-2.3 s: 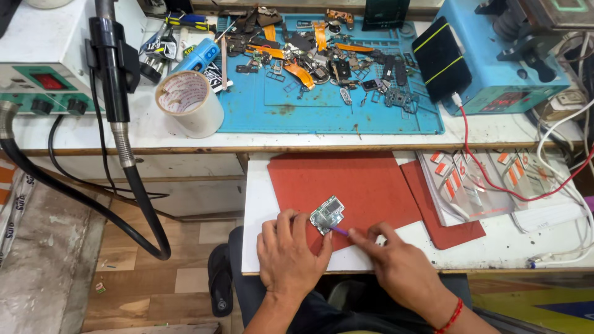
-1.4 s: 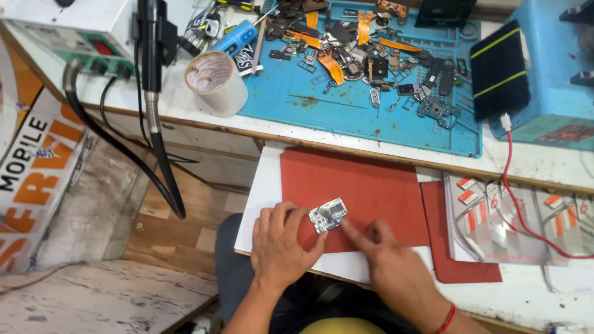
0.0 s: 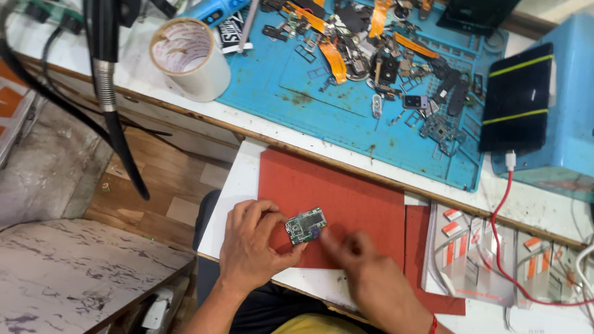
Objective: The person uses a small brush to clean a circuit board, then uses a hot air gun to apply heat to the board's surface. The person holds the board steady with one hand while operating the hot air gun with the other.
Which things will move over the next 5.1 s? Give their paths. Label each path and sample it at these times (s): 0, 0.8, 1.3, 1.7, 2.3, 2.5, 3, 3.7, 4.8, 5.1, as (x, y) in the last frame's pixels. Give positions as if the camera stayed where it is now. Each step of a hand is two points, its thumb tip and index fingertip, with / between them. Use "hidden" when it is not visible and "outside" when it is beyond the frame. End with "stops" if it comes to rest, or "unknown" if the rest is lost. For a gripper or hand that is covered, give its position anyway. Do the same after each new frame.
purple and teal toothbrush: (316, 234) (326, 224) (329, 212) (313, 241) (319, 230) (330, 221) (307, 215) (330, 221) (328, 239) (326, 222)
left hand: (299, 246)/(283, 222) (298, 244)/(288, 215) (298, 243)/(286, 215) (298, 248)/(287, 222) (302, 245)/(290, 215) (302, 246)/(292, 218) (304, 246)/(288, 206) (305, 243)/(291, 214) (305, 246)/(293, 219) (305, 246)/(290, 214)
right hand: (356, 269)/(325, 231) (349, 270)/(332, 224) (355, 259)/(339, 216) (344, 285)/(322, 240) (348, 277)/(327, 233) (354, 267)/(338, 228) (338, 265)/(321, 226) (352, 263)/(337, 227) (351, 288)/(338, 236) (358, 263)/(334, 221)

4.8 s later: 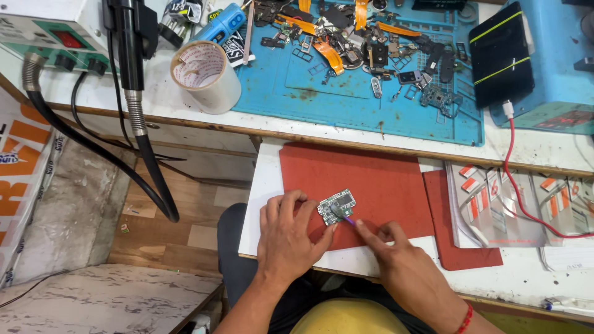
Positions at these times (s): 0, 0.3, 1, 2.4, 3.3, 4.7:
purple and teal toothbrush: (350, 220) (345, 203) (345, 203) (340, 220) (341, 221) (354, 207)
right hand: (382, 261)/(359, 215) (383, 235)/(352, 200) (383, 229)/(351, 201) (373, 248)/(346, 215) (370, 248)/(348, 219) (387, 246)/(362, 206)

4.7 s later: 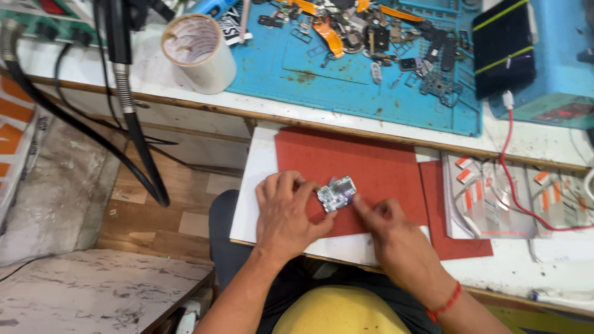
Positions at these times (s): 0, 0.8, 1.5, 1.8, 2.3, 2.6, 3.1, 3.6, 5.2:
purple and teal toothbrush: (348, 195) (349, 210) (338, 200) (343, 203) (349, 192) (404, 179) stops
black hot air gun with hose: (117, 26) (117, 26) (117, 26) (117, 26) (117, 26) (117, 26) (184, 52) (322, 212) (283, 192)
left hand: (331, 217)/(315, 189) (331, 217)/(314, 193) (329, 209)/(312, 181) (330, 213)/(313, 182) (328, 213)/(312, 186) (178, 93)/(136, 77) (191, 92)/(166, 83) (292, 270)/(270, 253) (254, 170)/(261, 171)
right hand: (379, 234)/(355, 194) (381, 246)/(358, 208) (371, 229)/(345, 197) (376, 236)/(349, 200) (383, 227)/(360, 191) (412, 200)/(417, 173) (378, 216)/(400, 185) (325, 229)/(337, 203) (344, 205)/(338, 179)

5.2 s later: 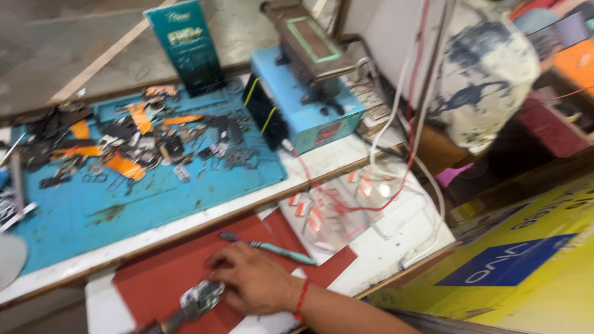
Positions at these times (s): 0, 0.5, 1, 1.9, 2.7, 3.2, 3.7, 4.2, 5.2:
black hot air gun with hose: (153, 328) outside outside outside outside outside outside outside outside
left hand: (114, 325)/(127, 319) outside/(147, 331) outside/(145, 330) outside/(144, 332) outside/(147, 331) outside outside/(145, 333) outside/(138, 332) outside
right hand: (229, 295)/(209, 275) (232, 286)/(210, 270) (228, 283)/(204, 270) (228, 277)/(209, 261) (226, 275)/(209, 259) (226, 278)/(208, 260) (225, 276)/(207, 259) (223, 276)/(205, 260) (231, 279)/(211, 262)

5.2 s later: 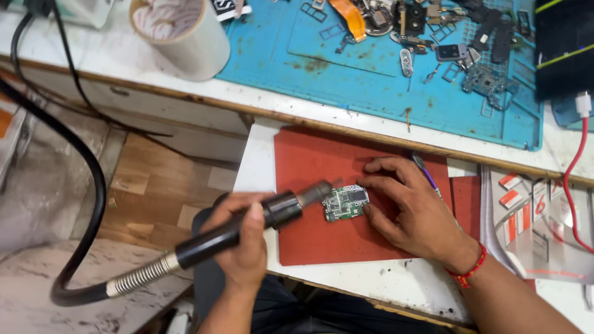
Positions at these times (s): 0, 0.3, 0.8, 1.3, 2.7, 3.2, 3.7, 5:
small green circuit board: (344, 202) (338, 197) (336, 192) (342, 192) (341, 193) (341, 194) (343, 196) (342, 190)
black hot air gun with hose: (243, 228) (240, 222) (243, 219) (247, 228) (255, 234) (255, 230) (248, 225) (259, 225)
left hand: (268, 211)/(275, 208) (260, 205)/(267, 201) (257, 205)/(266, 204) (260, 209)/(267, 206) (265, 204)/(272, 196) (269, 205)/(272, 194) (266, 208)/(273, 205) (270, 203)/(277, 197)
right hand: (369, 210)/(361, 180) (360, 203)/(354, 176) (359, 199)/(352, 172) (364, 200)/(361, 174) (365, 201)/(361, 174) (366, 200)/(361, 173) (367, 202)/(362, 175) (367, 197)/(363, 171)

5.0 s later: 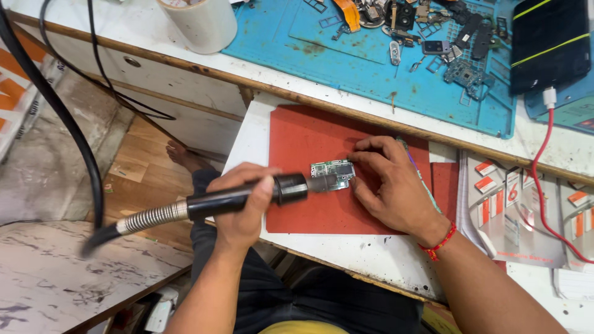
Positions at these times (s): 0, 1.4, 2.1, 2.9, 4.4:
black hot air gun with hose: (251, 196) (252, 198) (254, 199) (250, 200) (241, 185)

